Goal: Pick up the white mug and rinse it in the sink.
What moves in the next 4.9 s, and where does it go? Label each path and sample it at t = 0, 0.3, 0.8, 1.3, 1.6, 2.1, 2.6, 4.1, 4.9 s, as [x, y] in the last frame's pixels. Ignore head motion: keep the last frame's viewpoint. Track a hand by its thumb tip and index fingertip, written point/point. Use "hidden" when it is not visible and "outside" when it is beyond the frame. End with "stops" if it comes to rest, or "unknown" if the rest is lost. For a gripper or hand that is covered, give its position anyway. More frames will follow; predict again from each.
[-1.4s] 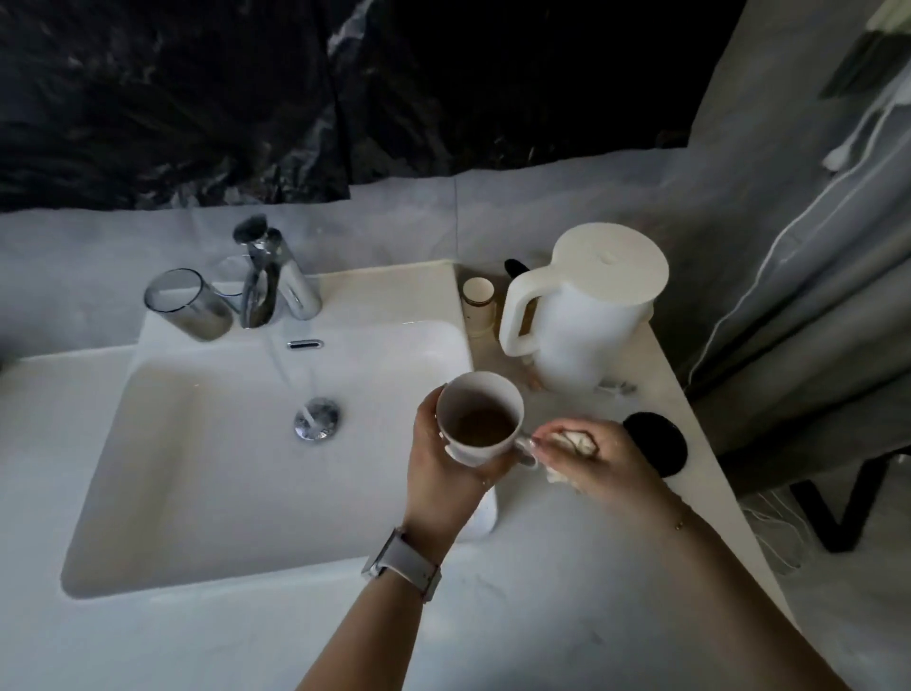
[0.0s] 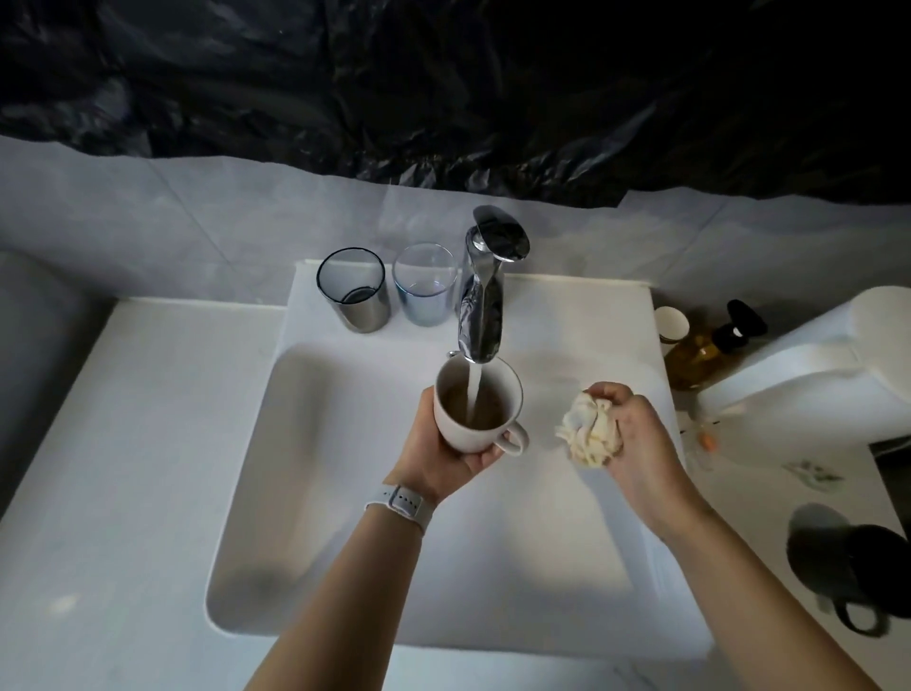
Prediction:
white ceramic mug: [477, 405] [478, 417] [458, 422] [457, 422] [455, 434] [460, 430] [453, 431] [445, 425] [425, 435]
cream patterned cleaning cloth: [589, 430] [514, 389] hidden hidden hidden hidden hidden [513, 411] [519, 438]
left hand: [469, 376]/[491, 391] [466, 384]/[496, 392] [433, 385]/[471, 400] [434, 387]/[460, 399] [435, 401]/[454, 419] [438, 385]/[454, 401] [445, 389]/[459, 412] [426, 395]/[439, 405] [393, 403]/[404, 415]
right hand: [599, 408]/[579, 397] [505, 413]/[515, 353] [466, 419]/[443, 399] [485, 429]/[458, 427] [504, 425]/[493, 445] [460, 421]/[444, 412] [494, 430]/[491, 448] [512, 423]/[505, 389] [517, 431]/[515, 421]

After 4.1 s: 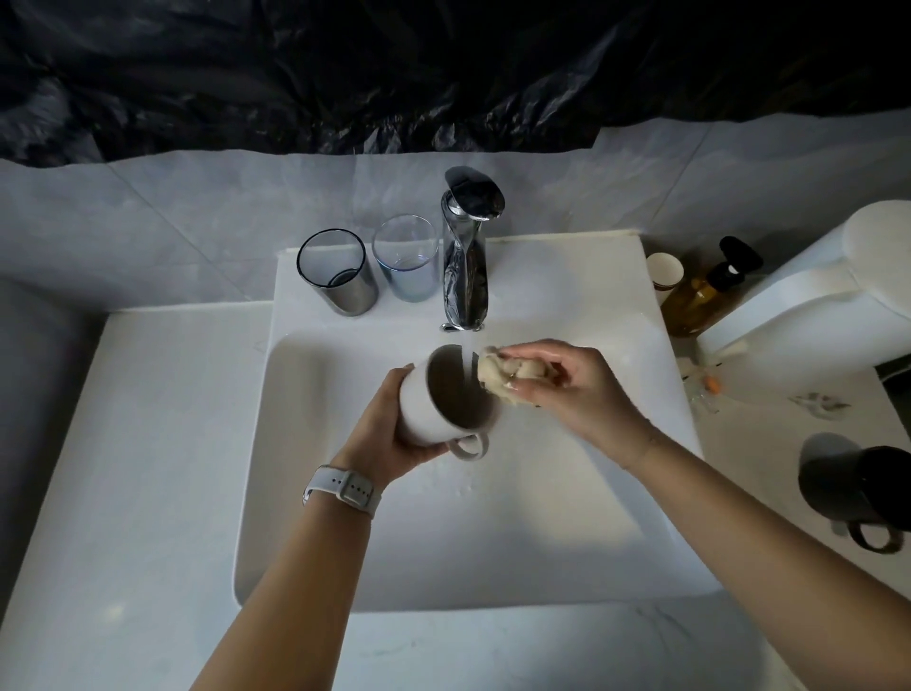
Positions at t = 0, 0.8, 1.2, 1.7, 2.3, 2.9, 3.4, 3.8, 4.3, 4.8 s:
white ceramic mug: [446, 398] [427, 410] [446, 413] [460, 405] [444, 384] [456, 388] [463, 386] [466, 402] [453, 371] [468, 390]
cream patterned cleaning cloth: [510, 375] [520, 401] [512, 363] [486, 389] [497, 357] [525, 374] [476, 348] [502, 379] [477, 345] [488, 359]
left hand: [423, 369]/[438, 379] [391, 382]/[403, 392] [416, 388]/[430, 394] [432, 376]/[455, 383] [436, 317]/[441, 332] [434, 328]/[443, 344] [441, 345]/[458, 363] [437, 353]/[452, 370] [409, 349]/[434, 363] [452, 398]/[425, 432]
right hand: [510, 386]/[499, 353] [517, 394]/[514, 385] [509, 327]/[534, 349] [494, 390]/[495, 372] [481, 382]/[487, 358] [500, 397]/[501, 378] [486, 352]/[480, 340] [493, 400]/[488, 405] [486, 358]/[484, 366] [499, 366]/[509, 389]

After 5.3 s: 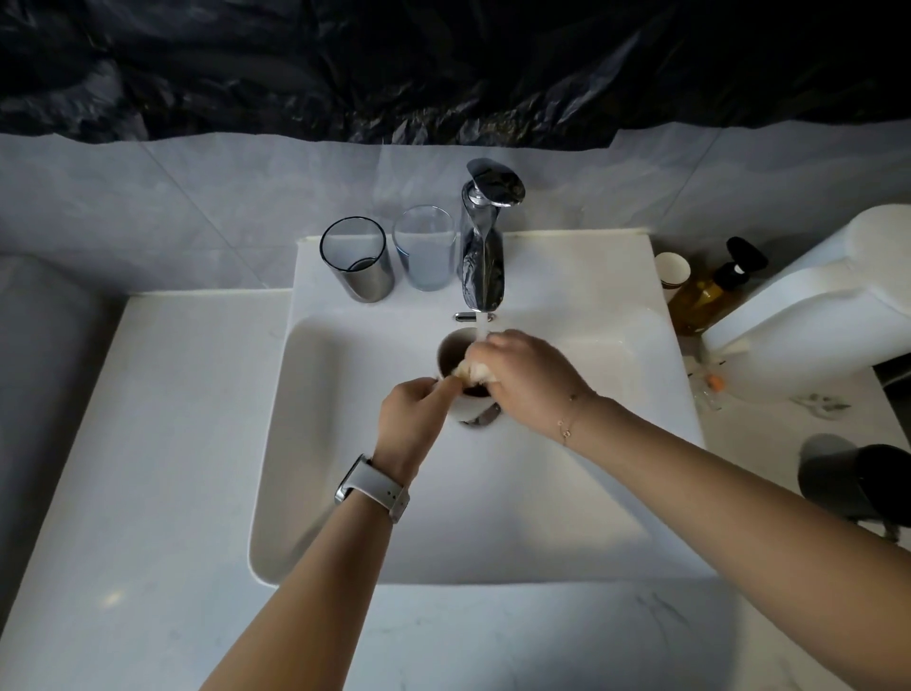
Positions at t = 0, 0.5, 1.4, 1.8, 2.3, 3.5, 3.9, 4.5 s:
white ceramic mug: [468, 373] [479, 395] [500, 384] [486, 380] [480, 387] [485, 370] [482, 384] [485, 389]
cream patterned cleaning cloth: [474, 372] [480, 393] [544, 363] [532, 345] [506, 341] [518, 344] [512, 366] [538, 411]
left hand: [459, 381]/[438, 413] [456, 387]/[420, 412] [455, 367]/[445, 406] [442, 373]/[446, 391] [449, 388]/[437, 397] [457, 382]/[437, 381] [446, 390]/[429, 396] [435, 380]/[416, 402]
right hand: [488, 370]/[476, 364] [494, 410]/[475, 410] [528, 346]/[545, 368] [514, 344]/[519, 344] [495, 348]/[491, 328] [508, 336]/[506, 328] [512, 356]/[506, 353] [522, 368]/[491, 374]

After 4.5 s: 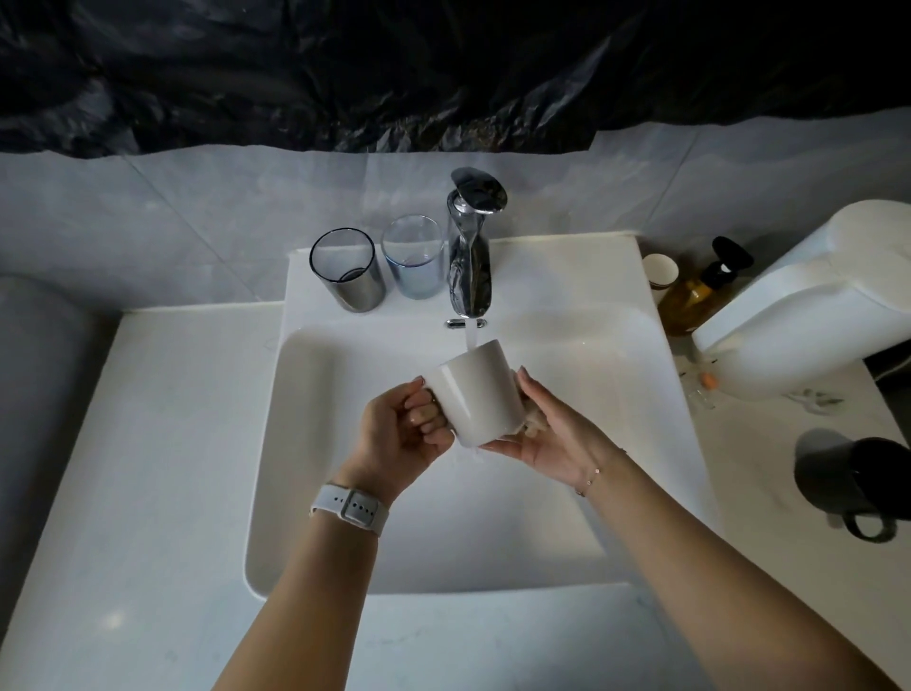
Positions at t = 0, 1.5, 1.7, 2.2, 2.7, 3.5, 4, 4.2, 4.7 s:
white ceramic mug: [477, 395] [483, 403] [474, 382] [475, 399] [468, 404] [479, 376] [480, 387] [477, 401] [464, 416]
cream patterned cleaning cloth: [531, 415] [491, 348] [535, 347] [503, 363] [467, 366] [515, 420] [529, 367] [521, 366] [468, 386]
left hand: [428, 387]/[408, 410] [437, 361]/[462, 377] [430, 353]/[459, 368] [443, 374]/[461, 394] [443, 384]/[457, 386] [461, 388]/[435, 367] [461, 373]/[479, 366] [426, 354]/[455, 376] [417, 374]/[420, 398]
right hand: [513, 373]/[483, 379] [470, 362]/[469, 370] [521, 343]/[515, 339] [488, 362]/[477, 342] [454, 370]/[439, 359] [516, 365]/[486, 377] [512, 378]/[496, 353] [506, 372]/[494, 352] [467, 384]/[452, 378]

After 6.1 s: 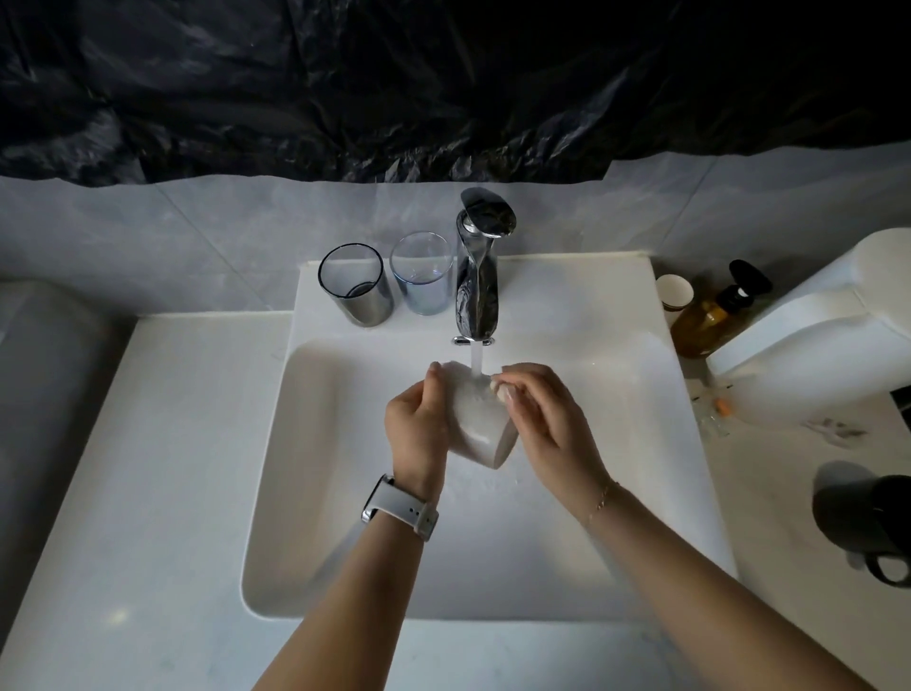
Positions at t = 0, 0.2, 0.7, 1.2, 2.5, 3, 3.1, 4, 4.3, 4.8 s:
white ceramic mug: [480, 415] [476, 422] [469, 432] [466, 433] [458, 403] [449, 410] [450, 412] [459, 434] [462, 417] [483, 386]
cream patterned cleaning cloth: [504, 390] [494, 375] [490, 392] [486, 410] [523, 374] [499, 381] [503, 383] [504, 382] [517, 386] [550, 363]
left hand: [435, 359]/[444, 398] [444, 361]/[428, 415] [437, 373]/[432, 426] [431, 370]/[425, 422] [409, 364]/[463, 367] [440, 375]/[447, 374] [448, 378]/[447, 375] [428, 395]/[464, 395] [424, 384]/[449, 376] [467, 374]/[503, 383]
right hand: [510, 391]/[497, 386] [484, 376]/[474, 378] [449, 382]/[440, 375] [490, 404]/[479, 395] [495, 365]/[503, 396] [481, 387]/[485, 387] [485, 389]/[495, 399] [492, 382]/[497, 413] [490, 355]/[504, 376] [560, 341]/[543, 351]

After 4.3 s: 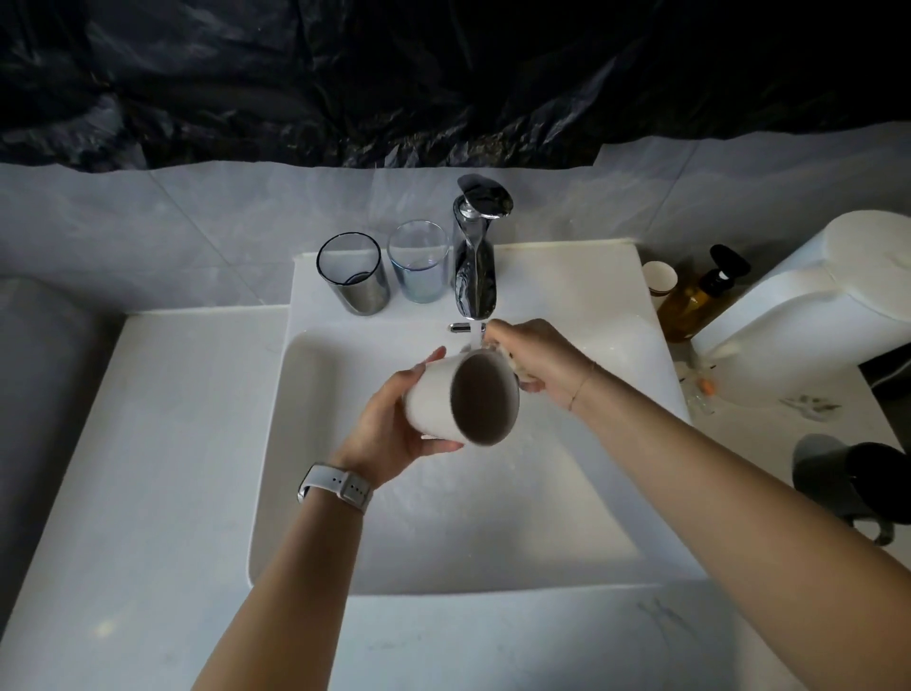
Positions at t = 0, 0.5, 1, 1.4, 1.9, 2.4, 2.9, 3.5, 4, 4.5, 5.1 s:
white ceramic mug: [463, 398] [480, 370] [472, 383] [470, 378] [473, 401] [484, 394] [472, 393] [444, 393] [414, 407] [477, 390] [492, 433]
cream patterned cleaning cloth: [515, 365] [546, 342] [526, 354] [510, 363] [491, 374] [538, 370] [518, 370] [494, 370] [467, 378] [583, 455] [611, 440]
left hand: [425, 366]/[448, 360] [465, 357]/[499, 366] [450, 351]/[478, 361] [439, 340]/[456, 353] [453, 371]/[478, 390] [459, 376]/[488, 387] [497, 389]/[513, 392] [416, 378]/[449, 379] [378, 387]/[404, 386] [463, 345]/[475, 360] [501, 399]/[460, 368]
right hand: [488, 337]/[503, 354] [555, 320]/[538, 332] [484, 359]/[476, 362] [474, 369]/[458, 358] [520, 360]/[501, 378] [542, 369]/[524, 350] [471, 386]/[458, 363] [486, 347]/[481, 368] [443, 344]/[448, 329] [575, 378]/[573, 420] [564, 417]/[565, 429]

